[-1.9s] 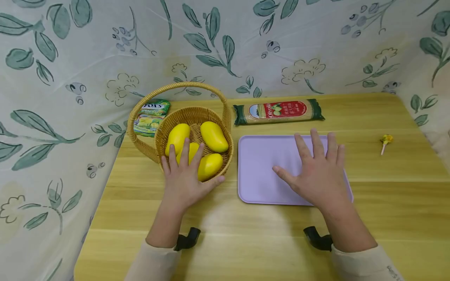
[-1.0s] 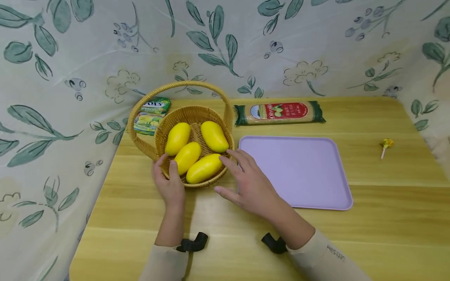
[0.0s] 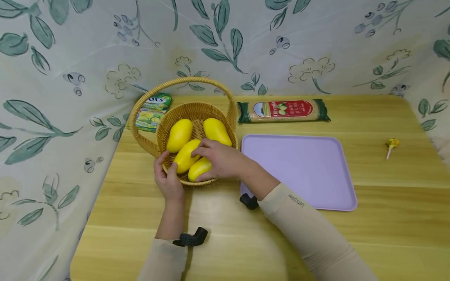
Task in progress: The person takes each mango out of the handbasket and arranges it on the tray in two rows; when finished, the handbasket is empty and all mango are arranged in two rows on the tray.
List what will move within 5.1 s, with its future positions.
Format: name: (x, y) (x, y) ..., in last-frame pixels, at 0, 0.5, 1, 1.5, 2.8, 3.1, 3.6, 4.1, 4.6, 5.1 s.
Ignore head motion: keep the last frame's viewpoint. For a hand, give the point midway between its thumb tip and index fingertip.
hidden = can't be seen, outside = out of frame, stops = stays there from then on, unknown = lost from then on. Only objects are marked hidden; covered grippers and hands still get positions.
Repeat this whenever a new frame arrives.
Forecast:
yellow mango: (202, 168) (202, 168) (201, 168) (201, 168) (257, 140) (269, 143) (289, 134) (267, 141) (258, 138) (253, 142)
right hand: (197, 170) (199, 171) (200, 172) (200, 170) (254, 139) (273, 137) (297, 123) (272, 134) (257, 130) (254, 133)

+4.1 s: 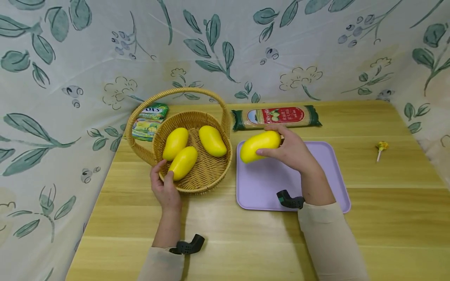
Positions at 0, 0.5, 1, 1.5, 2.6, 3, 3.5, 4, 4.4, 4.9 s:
yellow mango: (259, 146) (251, 143) (246, 147) stops
right hand: (265, 139) (250, 136) (248, 138) (248, 138) (249, 138) (249, 138) (251, 136) (229, 151) (191, 155) (183, 148)

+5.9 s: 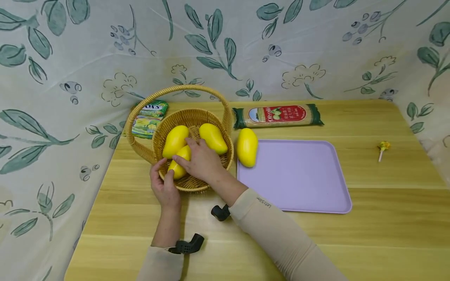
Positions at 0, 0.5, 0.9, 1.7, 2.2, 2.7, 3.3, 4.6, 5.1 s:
yellow mango: (180, 162) (180, 162) (180, 162) (188, 146) (209, 166) (241, 169) (280, 144) (291, 151) (292, 150)
right hand: (183, 148) (184, 150) (184, 150) (190, 136) (207, 151) (240, 156) (289, 131) (301, 139) (302, 138)

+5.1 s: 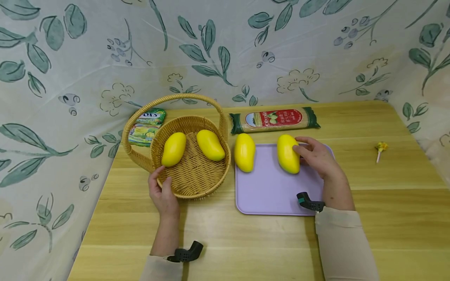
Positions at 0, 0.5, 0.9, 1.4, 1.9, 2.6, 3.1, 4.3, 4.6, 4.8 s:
right hand: (299, 141) (300, 141) (302, 139) (269, 147) (201, 166) (167, 143) (171, 139) (171, 141) (173, 139) (174, 135)

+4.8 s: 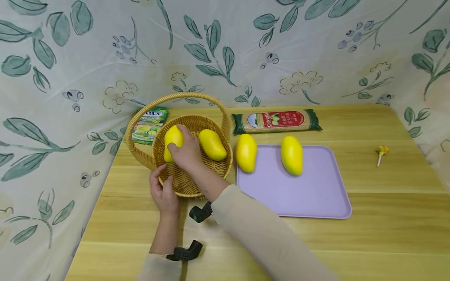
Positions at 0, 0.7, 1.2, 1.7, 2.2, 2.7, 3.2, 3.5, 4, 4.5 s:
yellow mango: (174, 143) (184, 153) (218, 169) (249, 173) (253, 179) (249, 192) stops
right hand: (177, 134) (180, 146) (220, 161) (253, 165) (257, 169) (248, 180) (248, 181) (249, 180) (249, 179) (252, 176)

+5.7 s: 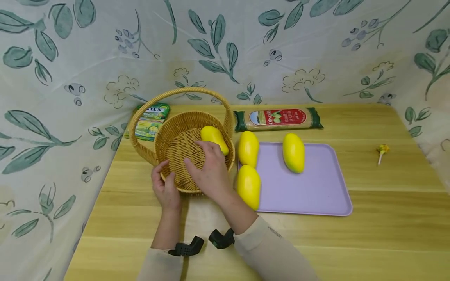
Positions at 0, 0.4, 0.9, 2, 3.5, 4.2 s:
yellow mango: (214, 139) (214, 139) (210, 137) (207, 138) (263, 173) (293, 180)
right hand: (193, 150) (193, 134) (201, 134) (207, 137) (265, 173) (294, 175)

